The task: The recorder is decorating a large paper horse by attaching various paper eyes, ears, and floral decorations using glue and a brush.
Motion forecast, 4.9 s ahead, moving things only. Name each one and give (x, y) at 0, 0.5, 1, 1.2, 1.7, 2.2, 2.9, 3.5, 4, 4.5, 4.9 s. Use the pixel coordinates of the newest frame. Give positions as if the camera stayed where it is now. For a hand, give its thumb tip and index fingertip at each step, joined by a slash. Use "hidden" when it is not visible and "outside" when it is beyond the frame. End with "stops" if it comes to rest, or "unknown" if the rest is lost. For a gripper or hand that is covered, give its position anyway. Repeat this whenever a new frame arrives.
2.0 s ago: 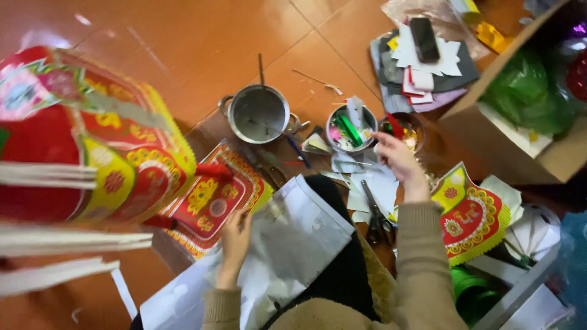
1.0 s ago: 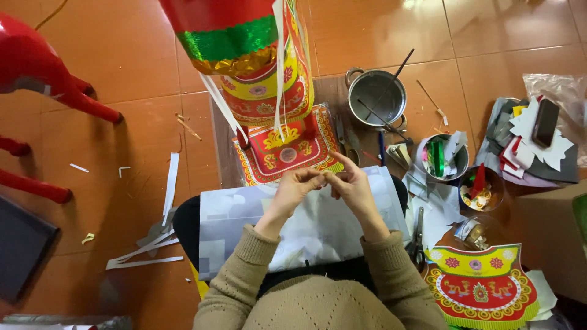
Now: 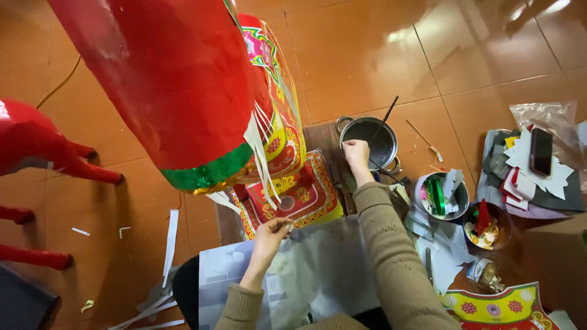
decorated red paper horse: (234, 115) (234, 115) (234, 115) (234, 115) (234, 115) (234, 115) (234, 115) (234, 115) (234, 115) (234, 115) (244, 105)
small round gold paper flower: (290, 225) (288, 214) (294, 201) (292, 203) (286, 201) (224, 201) (176, 120) hidden hidden hidden hidden
small round gold paper flower: (343, 144) (339, 150) (300, 195) (298, 197) (295, 193) (318, 168) (279, 78) (270, 75) hidden hidden hidden
left hand: (289, 228)/(292, 221) (286, 216)/(287, 206) (295, 206)/(296, 196) (291, 207)/(291, 196) (287, 206)/(288, 197) (227, 202)/(221, 194) (182, 136)/(167, 110) (195, 159)/(166, 110) (153, 109)/(117, 61) (128, 6)/outside (90, 19)/outside
right hand: (345, 145)/(343, 143) (340, 155)/(338, 148) (300, 214)/(288, 210) (297, 219)/(287, 216) (296, 216)/(284, 211) (313, 186)/(309, 185) (263, 112)/(257, 104) (267, 122)/(244, 103) (288, 138)/(272, 118) (303, 171)/(297, 156) (327, 162)/(320, 150)

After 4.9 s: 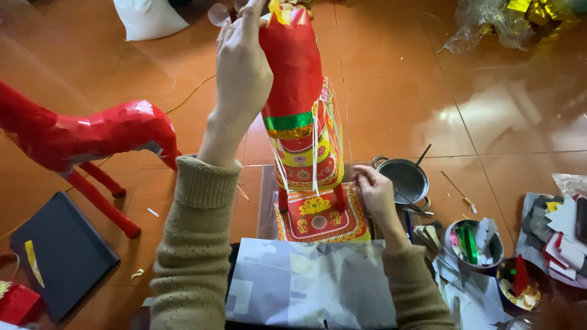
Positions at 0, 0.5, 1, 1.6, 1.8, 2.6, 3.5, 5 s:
long thin glue brush: (406, 201) (401, 196) (406, 196) (374, 59) (357, 50) (430, 99) (403, 203) (403, 203)
left hand: (254, 50)/outside (256, 31)/outside (281, 22)/outside (272, 15)/outside (270, 18)/outside (270, 40)/(288, 4) (343, 233)/(352, 221) outside
right hand: (360, 178)/(354, 168) (406, 205)/(407, 203) (418, 207)/(413, 206) (431, 94)/(420, 70) (420, 61)/(401, 43) (463, 132)/(458, 122) (453, 252)/(458, 244) (453, 254)/(455, 254)

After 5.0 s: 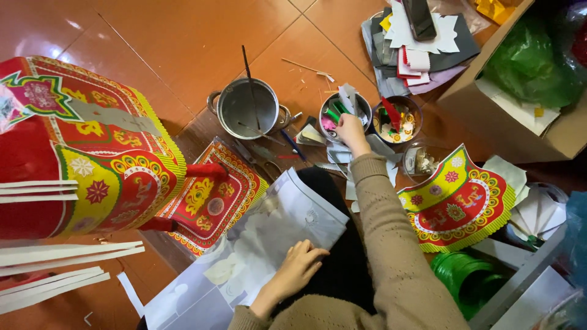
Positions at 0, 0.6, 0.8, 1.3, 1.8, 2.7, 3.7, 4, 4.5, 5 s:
black and white paper eye: hidden hidden hidden hidden hidden (223, 215) outside outside outside outside
black and white paper eye: hidden hidden hidden hidden hidden (217, 208) outside outside outside outside
left hand: (318, 264)/(327, 254) (318, 263)/(325, 255) (316, 263)/(323, 256) (315, 261)/(321, 256) (313, 259)/(320, 254) (228, 221)/(223, 212) outside outside outside outside
right hand: (339, 129)/(341, 128) (341, 130)/(338, 122) (341, 130)/(340, 124) (343, 128)/(340, 128) (342, 128)/(344, 130) (225, 222)/(221, 219) outside outside outside outside

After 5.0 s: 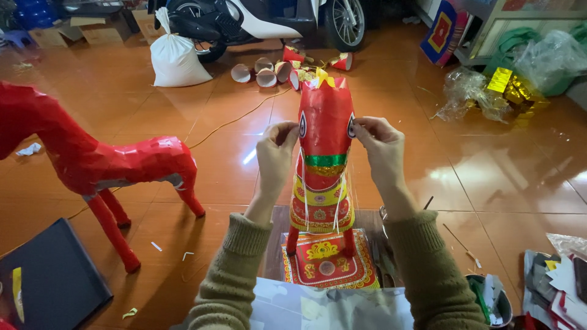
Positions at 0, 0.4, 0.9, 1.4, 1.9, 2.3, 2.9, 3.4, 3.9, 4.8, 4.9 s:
white jagged paper face cutout: (488, 286) (488, 286) (488, 286) (488, 286) (488, 286) (488, 286) (500, 286) (488, 270) (371, 235) (337, 130) (337, 128)
left hand: (301, 128)/(299, 126) (303, 134)/(308, 120) (295, 134)/(305, 119) (293, 141)/(307, 123) (284, 154)/(296, 141) (278, 253)/(284, 246) (318, 288)/(322, 282) (297, 296)/(301, 289) (366, 244)/(364, 240) (330, 128)/(333, 111) (329, 125)/(331, 110)
right hand: (349, 126)/(353, 120) (355, 124)/(358, 118) (353, 124)/(354, 117) (354, 130)/(345, 114) (370, 148)/(359, 140) (413, 279)/(415, 272) (490, 308)/(494, 300) (479, 275)/(482, 272) (374, 243)/(370, 232) (348, 130)/(347, 118) (346, 129)/(346, 116)

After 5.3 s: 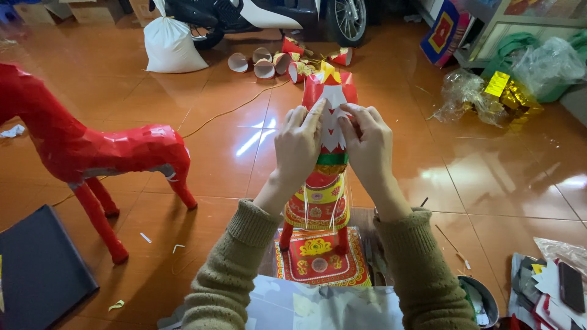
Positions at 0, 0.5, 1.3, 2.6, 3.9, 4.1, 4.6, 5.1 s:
white jagged paper face cutout: (332, 119) (323, 114) (324, 115) (323, 115) (322, 114) (322, 114) (311, 123) (311, 123)
left hand: (321, 117)/(327, 99) (302, 150)/(317, 138) (297, 156)/(312, 142) (304, 161)/(309, 145) (296, 162)/(310, 143) (296, 160)/(311, 141) (291, 167)/(298, 152) (312, 264)/(318, 259)
right hand: (341, 118)/(341, 105) (352, 146)/(337, 139) (363, 126)/(345, 108) (331, 119)/(319, 106) (347, 154)/(333, 139) (339, 157)/(325, 140) (363, 171)/(347, 155) (454, 316)/(455, 316)

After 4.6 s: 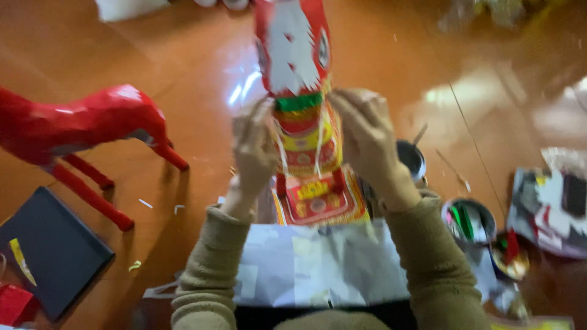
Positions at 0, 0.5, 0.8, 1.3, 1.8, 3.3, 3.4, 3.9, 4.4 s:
white and blue pen: hidden (430, 187) (430, 187) (434, 193) (439, 199) outside outside outside outside
left hand: (267, 119)/(272, 98) (313, 212)/(318, 207) (338, 224)/(341, 217) (287, 225)/(289, 218) (261, 175)/(254, 152) (278, 114)/(261, 73) stops
right hand: (351, 114)/(331, 95) (461, 244)/(462, 244) (422, 219)/(420, 216) (421, 189)/(420, 193) (445, 184)/(451, 181) outside outside outside outside

